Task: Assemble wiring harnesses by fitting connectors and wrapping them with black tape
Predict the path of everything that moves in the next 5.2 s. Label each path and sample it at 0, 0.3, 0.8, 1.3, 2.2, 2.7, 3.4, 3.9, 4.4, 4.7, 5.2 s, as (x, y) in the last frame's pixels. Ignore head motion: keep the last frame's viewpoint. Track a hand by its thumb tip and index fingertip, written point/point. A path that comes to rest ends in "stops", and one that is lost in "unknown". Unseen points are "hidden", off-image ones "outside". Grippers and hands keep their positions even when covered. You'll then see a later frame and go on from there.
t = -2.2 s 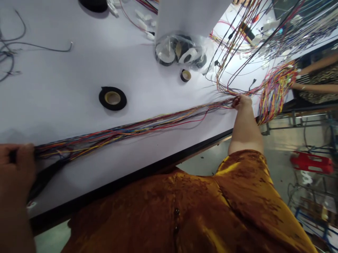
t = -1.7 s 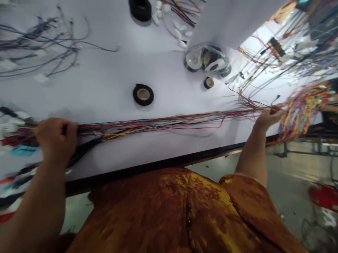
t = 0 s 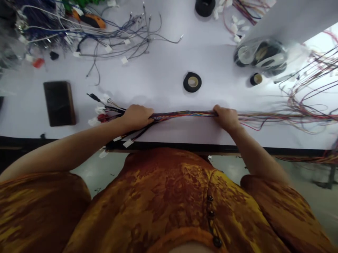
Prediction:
multicolored wiring harness with connectors: (193, 114) (193, 111) (184, 111) (179, 111) (181, 111) (178, 111) (172, 111) (175, 112) (171, 112) (179, 110) (191, 109)
large black tape roll: (192, 82) (192, 82) (192, 82) (192, 82) (192, 82) (152, 87) (146, 97) (135, 115) (145, 89) (143, 118) (145, 98)
left hand: (152, 119)/(147, 117) (146, 115)/(144, 111) (124, 108)/(127, 109) (135, 103)/(140, 104) (134, 102)/(134, 105) (135, 99)/(134, 101) (137, 99)/(133, 102) (136, 100)/(135, 101) (138, 105)/(136, 106) (135, 95)/(133, 98) (145, 109)/(142, 106)
right hand: (217, 113)/(216, 112) (259, 116)/(261, 113) (143, 108)/(143, 102) (139, 101)/(141, 105) (194, 78)/(197, 76) (148, 77)/(152, 79) (131, 83)/(143, 87) (134, 127)/(131, 113) (144, 85)/(144, 84) (145, 123)/(143, 105) (141, 94)/(147, 91)

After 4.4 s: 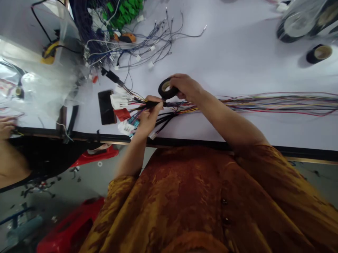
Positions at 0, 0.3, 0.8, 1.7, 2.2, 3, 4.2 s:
multicolored wiring harness with connectors: (194, 107) (203, 105) (218, 103) (218, 101) (211, 102) (222, 105) (219, 107)
large black tape roll: (168, 88) (167, 115) (169, 96) (173, 94) (172, 107) (181, 94) (162, 105)
left hand: (163, 102)/(161, 104) (160, 93)/(158, 97) (169, 107)/(166, 104) (175, 107)/(173, 107) (172, 92)/(166, 93) (168, 100)/(166, 102) (179, 109)/(177, 106)
right hand: (167, 84)/(168, 83) (169, 119)/(167, 103) (165, 93)/(170, 89) (170, 91)/(174, 86) (172, 122)/(170, 105) (179, 86)/(182, 88) (180, 106)/(179, 96)

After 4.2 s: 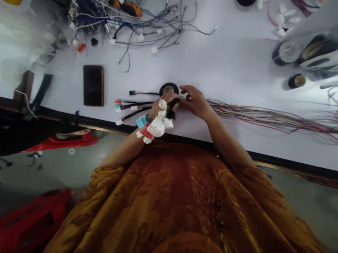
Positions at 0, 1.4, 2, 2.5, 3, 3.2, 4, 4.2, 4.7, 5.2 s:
multicolored wiring harness with connectors: (218, 109) (215, 115) (215, 113) (212, 115) (198, 116) (198, 114) (195, 112) (197, 111) (225, 117) (212, 109)
large black tape roll: (169, 91) (169, 91) (169, 91) (169, 91) (174, 97) (184, 88) (199, 81) (191, 90) (187, 94) (187, 94)
left hand: (180, 104)/(178, 100) (173, 124)/(173, 127) (170, 106)/(165, 103) (169, 106)/(166, 106) (170, 106)/(167, 107) (168, 102)/(165, 105) (176, 98)/(172, 101) (173, 99)/(169, 102) (173, 99)/(169, 98) (168, 95)/(165, 98)
right hand: (179, 101)/(180, 91) (175, 108)/(179, 108) (174, 112)/(177, 108) (174, 115)/(175, 115) (175, 99)/(165, 105) (179, 94)/(171, 99) (186, 81)/(182, 90) (182, 96)/(184, 97) (189, 109)/(193, 106) (271, 113)/(269, 119)

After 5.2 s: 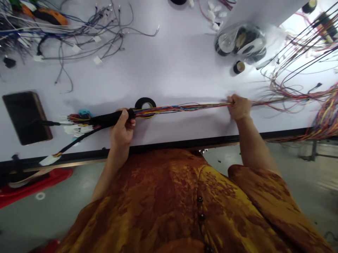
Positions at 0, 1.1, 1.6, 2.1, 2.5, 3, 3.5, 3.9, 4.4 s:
multicolored wiring harness with connectors: (177, 108) (172, 110) (167, 109) (160, 107) (171, 114) (152, 117) (157, 114) (172, 111) (174, 118)
large black tape roll: (145, 105) (145, 105) (145, 105) (131, 83) (128, 128) (127, 123) (126, 99) (133, 120) (128, 107)
left hand: (126, 108)/(124, 112) (121, 104)/(125, 110) (121, 105)/(121, 108) (119, 104)/(121, 108) (123, 107)/(123, 112) (120, 118)/(122, 117) (124, 123)/(122, 120) (124, 111)/(124, 113) (134, 115)/(132, 114)
right hand: (227, 98)/(228, 104) (186, 110)/(188, 115) (160, 109)/(157, 108) (127, 91)/(134, 95) (134, 119)/(130, 115) (149, 109)/(145, 113) (113, 105)/(126, 108) (123, 114)/(126, 112) (135, 120)/(139, 114)

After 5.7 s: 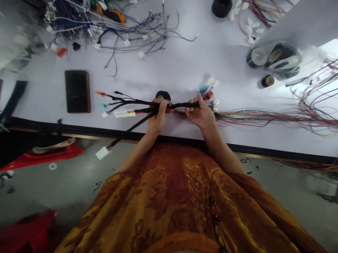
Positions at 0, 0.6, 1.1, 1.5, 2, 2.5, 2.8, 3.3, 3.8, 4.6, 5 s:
multicolored wiring harness with connectors: (219, 115) (196, 112) (162, 104) (198, 112) (196, 112) (195, 108) (169, 104) (186, 112) (183, 114) (185, 113) (179, 112)
large black tape roll: (163, 97) (157, 99) (160, 89) (167, 115) (166, 109) (179, 84) (162, 90) (152, 101) (153, 94) (163, 103) (176, 101)
left hand: (166, 101)/(167, 105) (168, 114)/(168, 110) (159, 105)/(158, 103) (163, 98)/(160, 99) (164, 99)/(159, 101) (162, 99)/(157, 102) (167, 104)/(157, 100) (154, 96)/(157, 102) (159, 103)/(158, 104) (171, 118)/(173, 116) (168, 129)/(171, 125)
right hand: (201, 91)/(196, 105) (155, 102)/(154, 98) (156, 87)/(151, 83) (166, 121)/(162, 107) (178, 102)/(171, 91) (176, 91)/(176, 87) (158, 98)/(159, 93) (167, 106)/(164, 100) (165, 100)/(169, 97) (172, 104)/(170, 102) (179, 117)/(175, 113)

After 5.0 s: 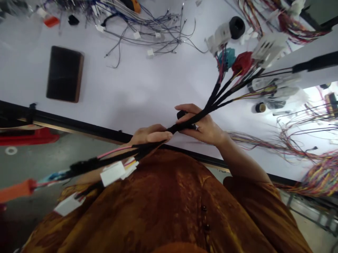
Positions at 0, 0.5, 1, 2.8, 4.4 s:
multicolored wiring harness with connectors: (182, 126) (178, 123) (193, 145) (195, 130) (199, 133)
large black tape roll: (183, 116) (186, 130) (190, 130) (172, 108) (186, 114)
left hand: (169, 142)/(172, 139) (178, 118)/(185, 112) (176, 117)/(171, 114) (173, 122)/(167, 118) (178, 114)/(175, 111)
right hand: (181, 131)/(177, 125) (183, 139)/(176, 123) (187, 121)/(183, 121) (163, 106)/(167, 110) (183, 120)/(179, 115)

